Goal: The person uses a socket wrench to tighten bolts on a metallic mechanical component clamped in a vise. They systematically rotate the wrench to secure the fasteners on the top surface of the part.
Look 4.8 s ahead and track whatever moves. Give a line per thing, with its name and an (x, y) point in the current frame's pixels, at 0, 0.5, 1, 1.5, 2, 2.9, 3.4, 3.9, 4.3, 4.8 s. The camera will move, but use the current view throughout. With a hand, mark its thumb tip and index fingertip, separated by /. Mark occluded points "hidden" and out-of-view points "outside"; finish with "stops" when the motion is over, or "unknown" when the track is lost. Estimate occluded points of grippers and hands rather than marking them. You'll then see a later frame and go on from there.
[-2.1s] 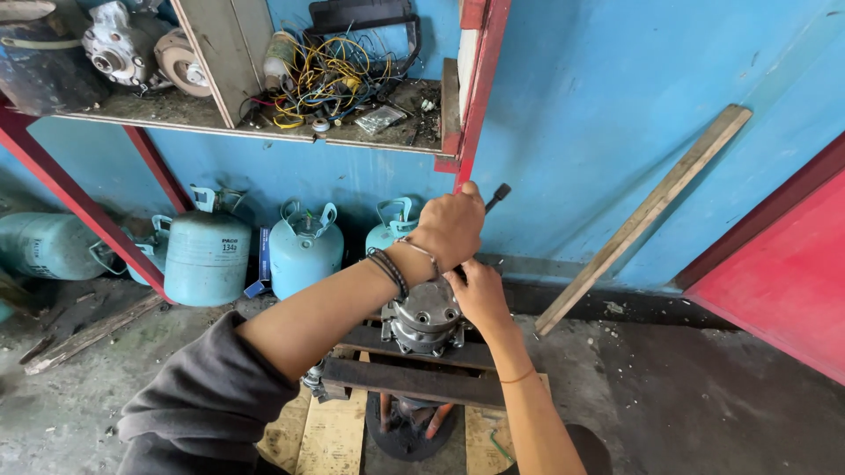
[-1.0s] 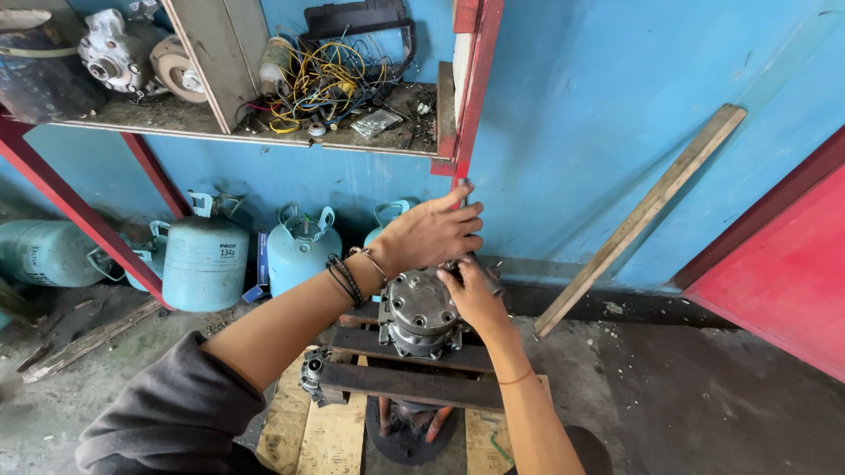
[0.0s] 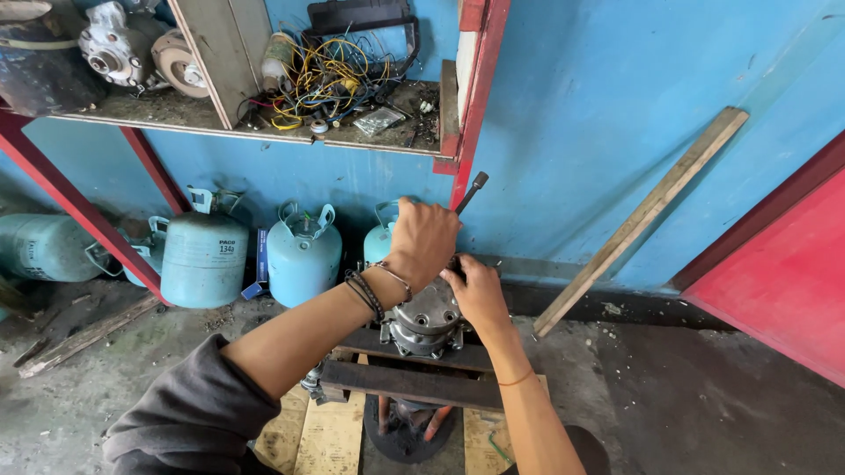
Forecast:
Y-shaped metal socket wrench: (459, 208) (438, 201) (412, 211) (451, 211) (435, 217) (469, 231) (465, 235) (456, 224) (453, 220) (462, 229)
left hand: (452, 225)/(439, 232) (437, 211)/(413, 226) (414, 222)/(392, 231) (447, 220)/(433, 213) (431, 226)/(417, 221) (460, 236)/(447, 229) (454, 219)/(442, 205) (451, 232)/(449, 225) (453, 252)/(468, 237) (450, 260)/(459, 251)
right hand: (441, 274)/(447, 268) (445, 271)/(446, 266) (446, 269)/(460, 248) (463, 271)/(462, 249) (452, 269)/(452, 264) (444, 269)/(451, 259) (444, 266)/(443, 258) (443, 265)/(448, 265) (447, 262)/(448, 269) (452, 265)/(451, 266)

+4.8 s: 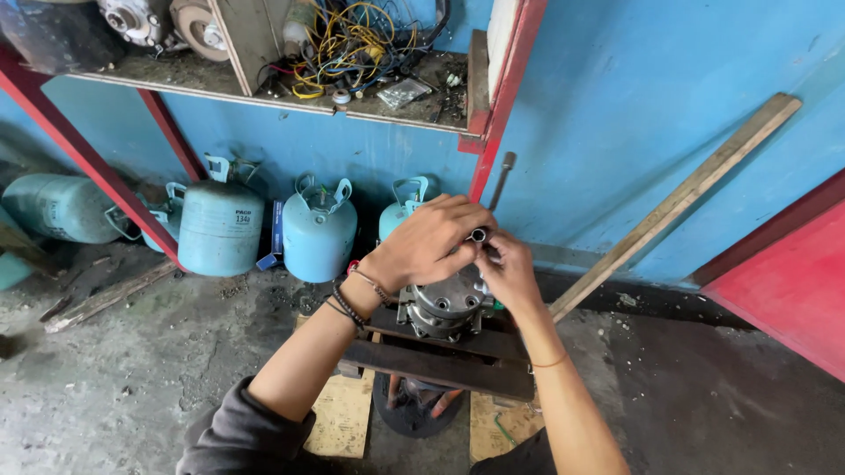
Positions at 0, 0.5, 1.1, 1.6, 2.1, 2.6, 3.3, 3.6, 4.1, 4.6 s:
Y-shaped metal socket wrench: (490, 211) (502, 215) (504, 231) (522, 221) (516, 208) (509, 214) (505, 218) (511, 206) (482, 215) (507, 219)
left hand: (479, 244)/(488, 234) (491, 242)/(504, 230) (504, 242)/(515, 219) (506, 215)/(493, 225) (507, 211)/(494, 216) (496, 219)/(493, 213) (497, 222)/(492, 216) (493, 213)/(488, 217) (477, 180)/(443, 182) (504, 221)/(489, 209)
right hand: (473, 248)/(473, 249) (490, 253)/(496, 261) (478, 256)/(486, 257) (474, 251)/(474, 253) (478, 246)/(479, 253) (473, 252)/(474, 250) (466, 250)/(479, 255) (474, 247)/(477, 251) (467, 251)/(466, 244) (468, 252)/(473, 255)

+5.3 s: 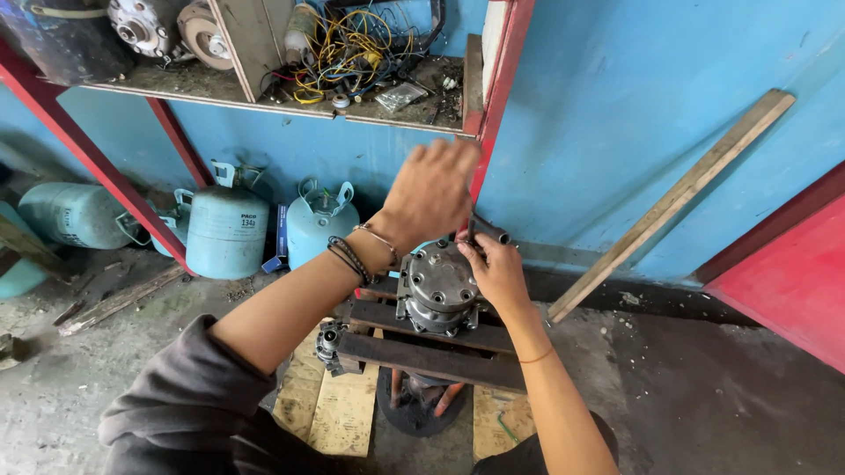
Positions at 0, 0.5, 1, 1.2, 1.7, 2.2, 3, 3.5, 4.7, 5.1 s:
Y-shaped metal socket wrench: (475, 222) (499, 198) (474, 220) (472, 226) (479, 210) (484, 217) (499, 200) (477, 213) (463, 206) (469, 205)
left hand: (460, 190)/(473, 152) (481, 197)/(506, 182) (483, 203)/(459, 192) (477, 198)/(476, 131) (486, 225)/(505, 206) (490, 201)/(473, 199) (489, 210)/(493, 187) (482, 200)/(446, 142) (465, 207)/(482, 194) (459, 216)/(472, 194)

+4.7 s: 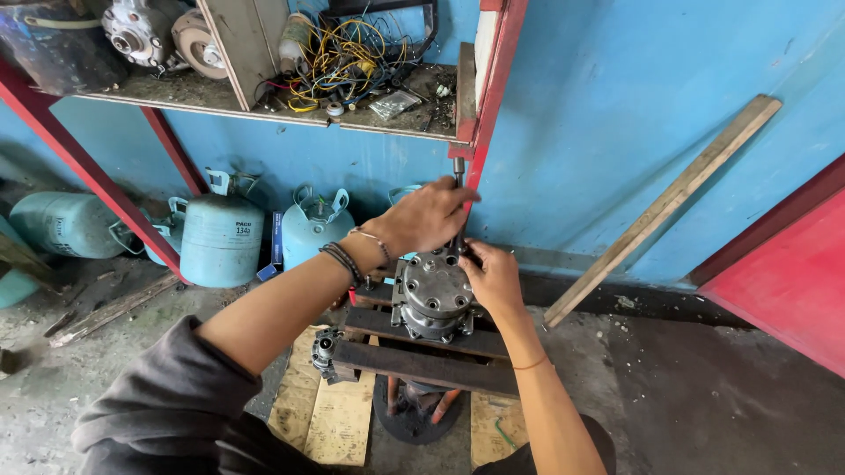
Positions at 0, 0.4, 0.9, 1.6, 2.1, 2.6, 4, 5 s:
Y-shaped metal socket wrench: (458, 211) (464, 211) (459, 198) (274, 268) (242, 377) (279, 392) (288, 315) (451, 202)
left hand: (459, 212)/(477, 200) (453, 222)/(466, 200) (470, 214)/(459, 180) (280, 243)/(295, 249) (230, 364)/(248, 366) (262, 379)/(274, 385) (270, 292)/(290, 303) (469, 213)/(456, 204)
right hand: (459, 262)/(461, 245) (461, 262)/(463, 243) (456, 240)/(461, 223) (418, 237)/(418, 244) (384, 269)/(383, 263) (400, 265)/(397, 268) (391, 250)/(383, 240) (455, 244)/(450, 230)

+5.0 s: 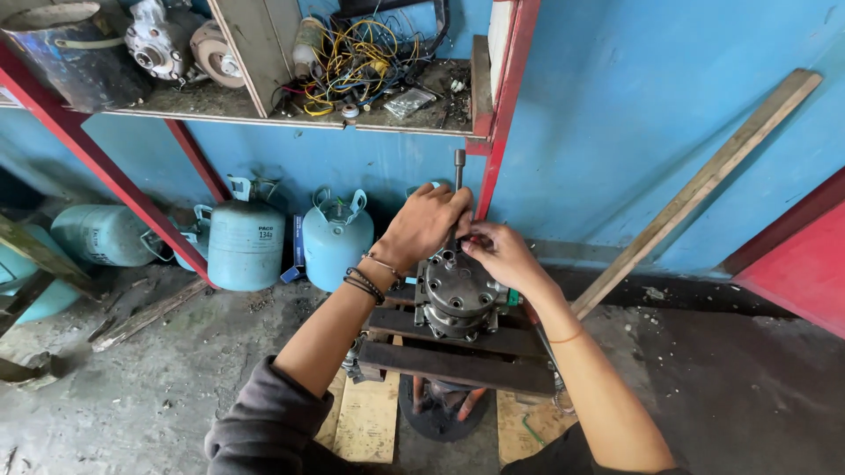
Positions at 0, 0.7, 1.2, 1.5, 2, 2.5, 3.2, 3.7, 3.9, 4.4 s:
Y-shaped metal socket wrench: (457, 205) (463, 207) (456, 211) (481, 218) (441, 209) (454, 219) (457, 219) (458, 213) (465, 219) (456, 213)
left hand: (475, 215)/(461, 206) (452, 239)/(485, 184) (461, 239)/(464, 212) (483, 227)/(458, 220) (446, 195)/(449, 221) (459, 213)/(461, 150) (476, 193)/(453, 164) (459, 216)/(473, 196) (465, 216)/(442, 205) (473, 210)/(444, 210)
right hand: (463, 246)/(458, 232) (457, 247)/(455, 242) (447, 245)/(456, 243) (446, 253)/(450, 247) (446, 252)/(449, 238) (442, 251)/(446, 242) (439, 249)/(454, 254) (441, 242)/(453, 247) (442, 245)/(456, 254) (449, 246)/(452, 254)

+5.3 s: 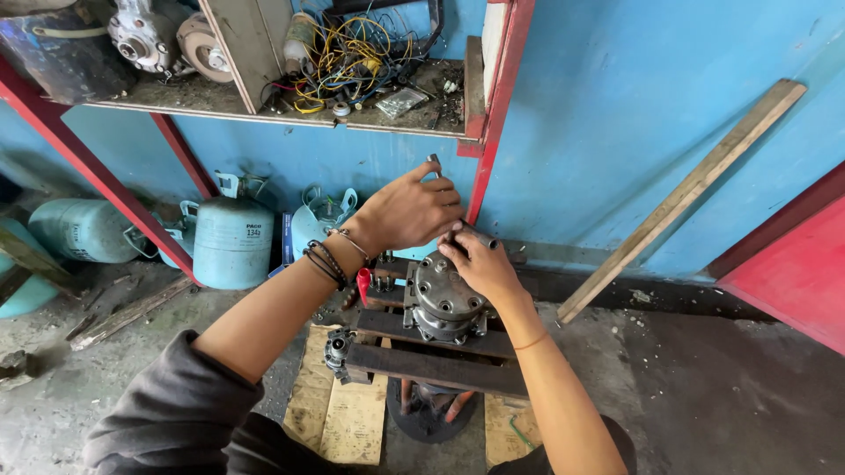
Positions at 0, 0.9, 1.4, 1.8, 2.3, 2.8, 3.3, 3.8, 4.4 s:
Y-shaped metal socket wrench: (452, 214) (455, 214) (463, 207) (446, 211) (450, 213) (447, 216) (454, 214) (465, 202) (451, 219)
left hand: (459, 223)/(449, 212) (443, 196)/(422, 144) (455, 212)/(435, 214) (466, 213)/(455, 228) (460, 229)/(451, 214) (458, 207)/(447, 223) (459, 224)/(476, 197) (465, 206)/(448, 203) (465, 212)/(450, 210)

